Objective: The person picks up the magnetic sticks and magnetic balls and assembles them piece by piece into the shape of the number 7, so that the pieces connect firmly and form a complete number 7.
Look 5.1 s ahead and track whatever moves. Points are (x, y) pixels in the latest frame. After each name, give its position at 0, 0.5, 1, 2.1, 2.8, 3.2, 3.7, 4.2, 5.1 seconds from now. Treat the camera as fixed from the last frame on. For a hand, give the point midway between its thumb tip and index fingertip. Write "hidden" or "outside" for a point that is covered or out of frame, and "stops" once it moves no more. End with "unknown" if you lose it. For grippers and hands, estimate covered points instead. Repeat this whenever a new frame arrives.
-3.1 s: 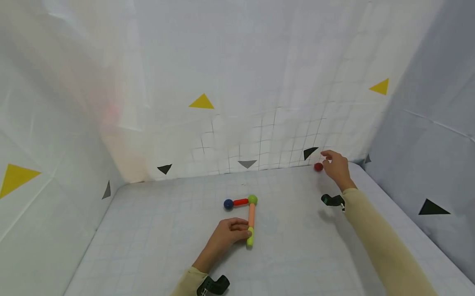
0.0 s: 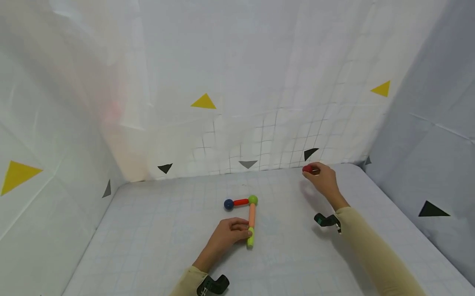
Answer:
red magnetic ball: (307, 169) (300, 173) (295, 177) (287, 195) (279, 204) (273, 210) (267, 221) (260, 235) (256, 243)
right hand: (312, 169) (304, 172) (299, 178) (290, 196) (281, 205) (275, 211) (269, 223) (263, 235) (259, 245)

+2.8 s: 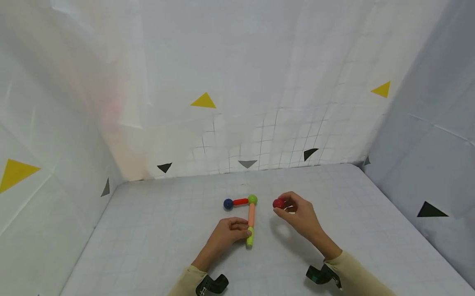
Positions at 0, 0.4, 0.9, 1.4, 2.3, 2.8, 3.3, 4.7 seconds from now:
red magnetic ball: (278, 204) (273, 210) (266, 221) (260, 235) (256, 243) (253, 249) (251, 251) (249, 251)
right hand: (281, 205) (275, 211) (268, 223) (262, 235) (258, 245) (255, 250) stops

